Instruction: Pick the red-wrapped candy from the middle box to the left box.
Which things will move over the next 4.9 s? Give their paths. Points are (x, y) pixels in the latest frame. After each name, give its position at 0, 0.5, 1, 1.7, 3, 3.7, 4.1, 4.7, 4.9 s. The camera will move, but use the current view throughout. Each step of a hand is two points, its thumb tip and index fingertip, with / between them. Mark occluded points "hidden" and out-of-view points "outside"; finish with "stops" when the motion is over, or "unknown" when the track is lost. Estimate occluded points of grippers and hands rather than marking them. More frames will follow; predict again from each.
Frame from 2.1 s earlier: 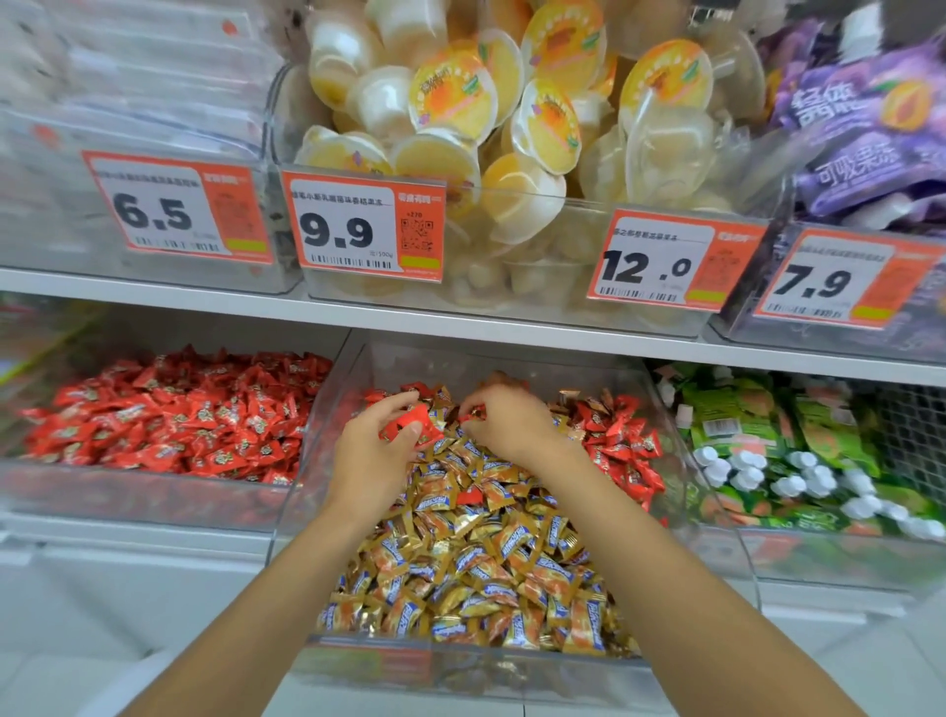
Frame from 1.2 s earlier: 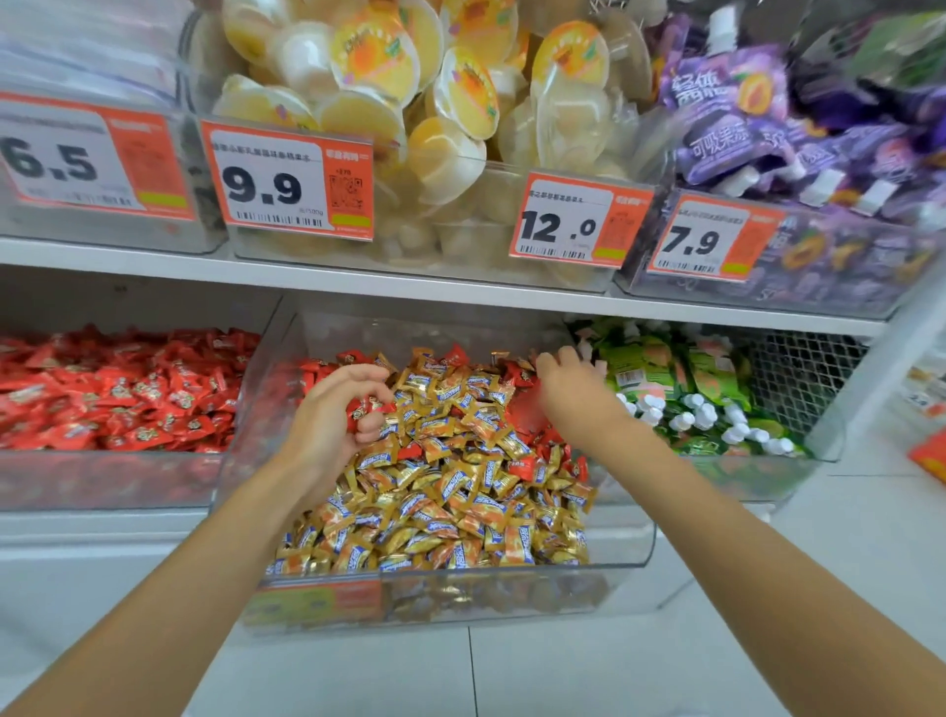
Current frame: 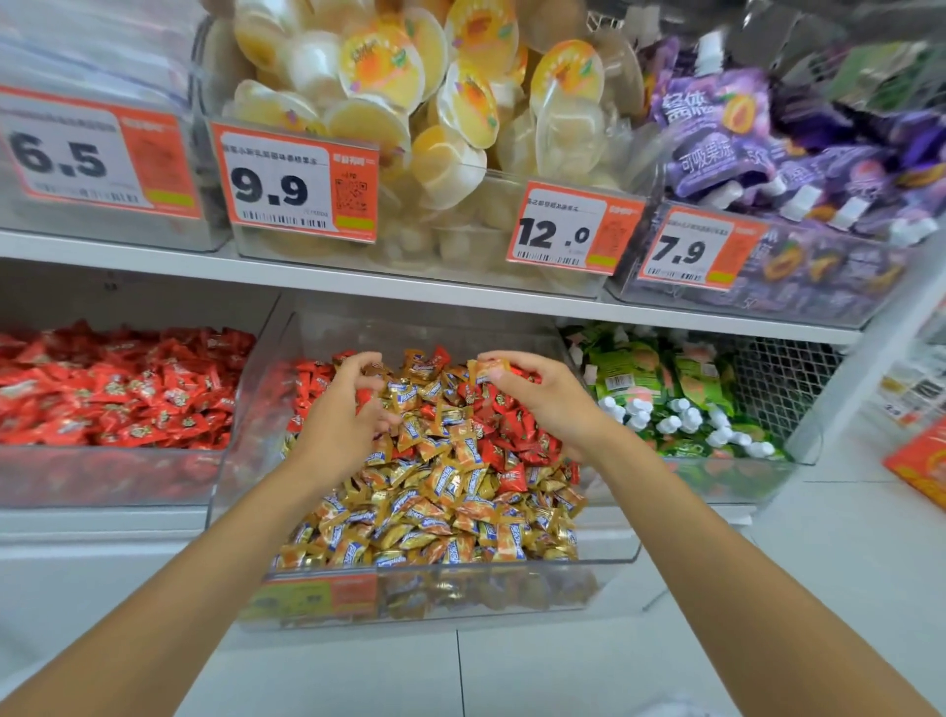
bunch of red-wrapped candies: (364, 395) (366, 395) (502, 420) (507, 473) (328, 386) outside hidden hidden hidden
bunch of red-wrapped candies: (513, 378) (532, 380) (597, 407) (603, 415) (497, 379) (92, 360) hidden hidden hidden
bunch of red-wrapped candies: hidden hidden hidden hidden hidden hidden hidden (519, 428) (545, 436)
left hand: (377, 395)/(382, 353) (376, 393)/(382, 349) (535, 458)/(530, 416) (520, 491)/(529, 476) (372, 390)/(362, 396) (18, 388)/(13, 314) outside/(11, 357) (512, 434)/(520, 409) (568, 452)/(554, 411)
right hand: (490, 372)/(477, 361) (496, 374)/(495, 379) (570, 363)/(565, 377) (582, 361)/(576, 373) (456, 359)/(457, 356) (21, 326)/(82, 305) (255, 360)/(239, 354) (580, 441)/(591, 419) (583, 440)/(584, 427)

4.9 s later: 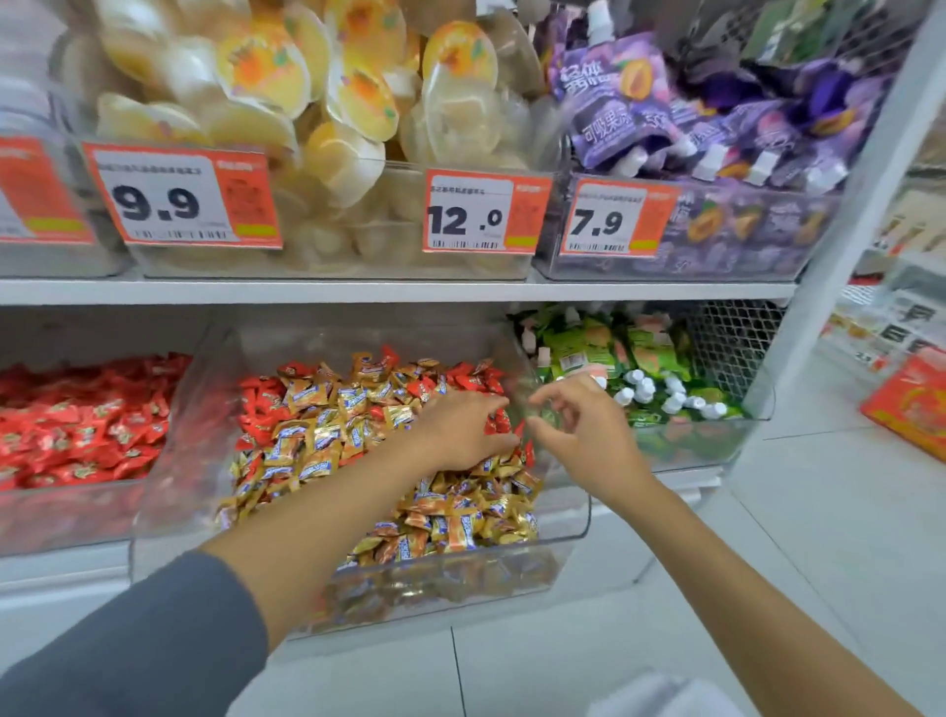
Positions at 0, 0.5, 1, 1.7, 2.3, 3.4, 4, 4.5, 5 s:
bunch of red-wrapped candies: (500, 423) (438, 382) (348, 376) (329, 390) (292, 458) (415, 434) (330, 371) (336, 380) (327, 381)
bunch of red-wrapped candies: hidden hidden hidden (452, 402) (463, 403) (497, 415) (444, 404) (423, 425) (481, 394)
left hand: (522, 437)/(508, 398) (452, 393)/(471, 362) (378, 382)/(373, 378) (361, 403)/(366, 403) (298, 495)/(314, 463) (430, 452)/(431, 433) (359, 385)/(354, 375) (361, 391)/(373, 368) (360, 389)/(349, 385)
right hand: (530, 422)/(529, 410) (530, 418)/(528, 416) (478, 420)/(469, 406) (441, 403)/(430, 395) (452, 414)/(442, 409) (470, 407)/(497, 435) (431, 418)/(420, 397) (401, 444)/(405, 418) (450, 408)/(439, 351)

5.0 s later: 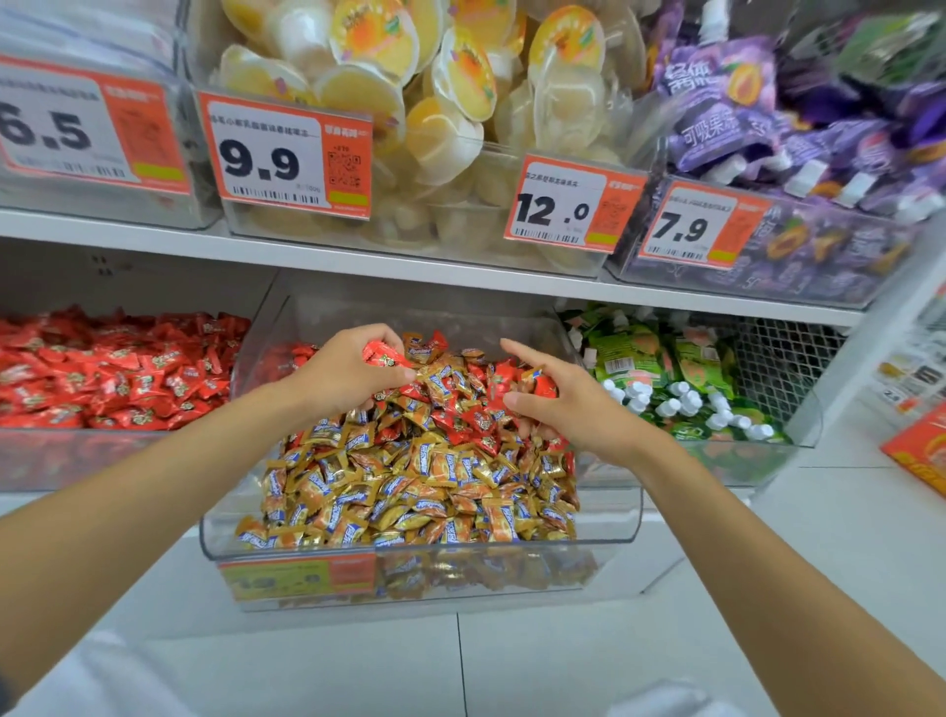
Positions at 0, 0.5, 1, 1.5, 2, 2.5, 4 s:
bunch of red-wrapped candies: (386, 358) (400, 341) (416, 397) (395, 384) (387, 402) (299, 346) hidden
bunch of red-wrapped candies: (538, 387) (560, 386) (531, 408) (510, 388) (507, 385) (470, 390) hidden
left hand: (417, 369)/(406, 364) (446, 353)/(423, 358) (436, 420)/(432, 416) (420, 407)/(422, 396) (393, 427)/(402, 410) (323, 368)/(328, 337) (281, 353)/(292, 336)
right hand: (506, 398)/(500, 340) (513, 395)/(533, 400) (503, 407)/(503, 403) (465, 390)/(506, 399) (487, 398)/(486, 369) (446, 395)/(437, 389) (468, 391)/(459, 393)

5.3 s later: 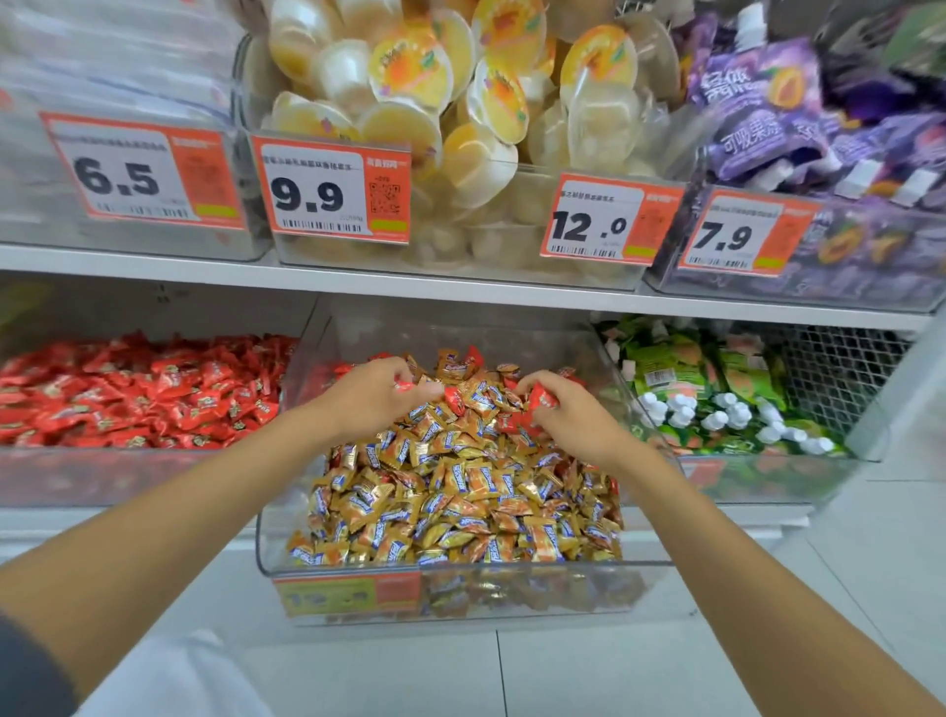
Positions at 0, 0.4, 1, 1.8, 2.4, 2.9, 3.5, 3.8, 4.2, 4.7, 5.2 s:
bunch of red-wrapped candies: (406, 384) (444, 390) (318, 344) (315, 347) (314, 347) (311, 345) (440, 370) (605, 456) (573, 414) (583, 425) (551, 395)
bunch of red-wrapped candies: (540, 399) (512, 416) (368, 457) (415, 439) (402, 423) (419, 447) (642, 405) (710, 437) (694, 456) (686, 463) (682, 462)
left hand: (438, 382)/(408, 400) (469, 409)/(448, 409) (347, 335)/(355, 348) (340, 332)/(349, 340) (336, 331)/(347, 338) (336, 329)/(347, 336) (474, 377)/(481, 384) (640, 501)/(621, 474) (603, 436)/(581, 434) (611, 454)/(601, 437) (577, 429)/(580, 409)
right hand: (532, 410)/(514, 402) (488, 432)/(500, 421) (329, 481)/(332, 472) (391, 461)/(404, 451) (369, 434)/(394, 440) (394, 473)/(400, 440) (619, 337)/(633, 405) (708, 368)/(686, 418) (688, 397)/(681, 451) (669, 407)/(664, 456) (665, 411)/(669, 460)

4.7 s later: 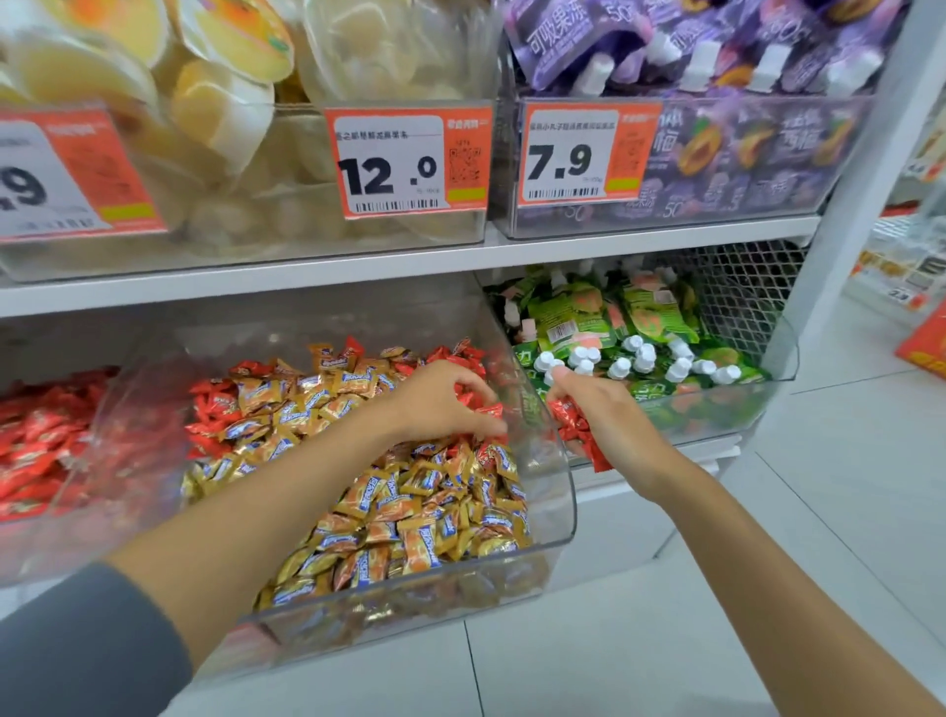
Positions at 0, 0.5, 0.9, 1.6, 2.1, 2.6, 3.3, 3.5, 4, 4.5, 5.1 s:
bunch of red-wrapped candies: (475, 401) (431, 374) (439, 378) (463, 418) (337, 391) (329, 459) (462, 400) (481, 423) (304, 362) (243, 378) (252, 387)
bunch of red-wrapped candies: (573, 424) (572, 424) (576, 422) (570, 417) (572, 426) (579, 438) (575, 436) (571, 432) (507, 385) (457, 429) (448, 359)
left hand: (506, 427)/(498, 409) (463, 407)/(469, 383) (458, 392)/(453, 387) (489, 444)/(480, 422) (380, 401)/(391, 414) (352, 496)/(352, 484) (484, 423)/(498, 408) (502, 459)/(492, 445) (335, 375)/(328, 369) (283, 392)/(290, 386) (289, 400)/(297, 392)
right hand: (550, 366)/(551, 421) (546, 372)/(561, 424) (548, 371)/(561, 416) (542, 368)/(549, 414) (540, 374)/(564, 427) (544, 386)/(562, 438) (547, 384)/(555, 430) (543, 382)/(555, 434) (444, 395)/(453, 402) (444, 449)/(441, 437) (434, 367)/(462, 334)

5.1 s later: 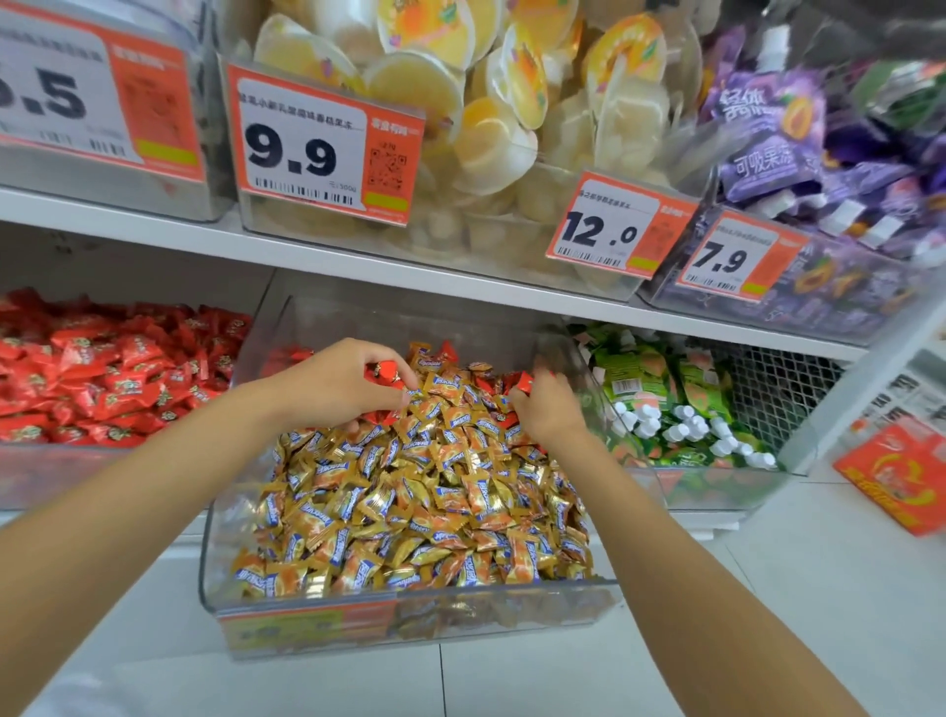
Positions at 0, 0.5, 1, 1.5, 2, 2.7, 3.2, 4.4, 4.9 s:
bunch of red-wrapped candies: (386, 374) (385, 378) (382, 365) outside outside hidden hidden hidden hidden
bunch of red-wrapped candies: (522, 386) (511, 388) (533, 392) (285, 356) (70, 333) hidden hidden hidden hidden
bunch of red-wrapped candies: hidden hidden hidden hidden hidden (518, 424) (525, 430) (443, 357) (398, 358)
bunch of red-wrapped candies: hidden hidden hidden hidden hidden hidden hidden (536, 420) (521, 398)
left hand: (415, 394)/(423, 389) (416, 393)/(426, 389) (408, 384)/(419, 378) (81, 352)/(38, 358) outside (343, 387)/(352, 349) (530, 449)/(528, 423) (461, 343)/(456, 357) (431, 357)/(432, 371)
right hand: (512, 390)/(538, 366) (481, 403)/(485, 350) (494, 411)/(498, 392) (217, 394)/(247, 375) (3, 396)/(97, 279) (546, 426)/(534, 412) (596, 452)/(600, 438) (568, 402)/(540, 370) (504, 398)/(503, 393)

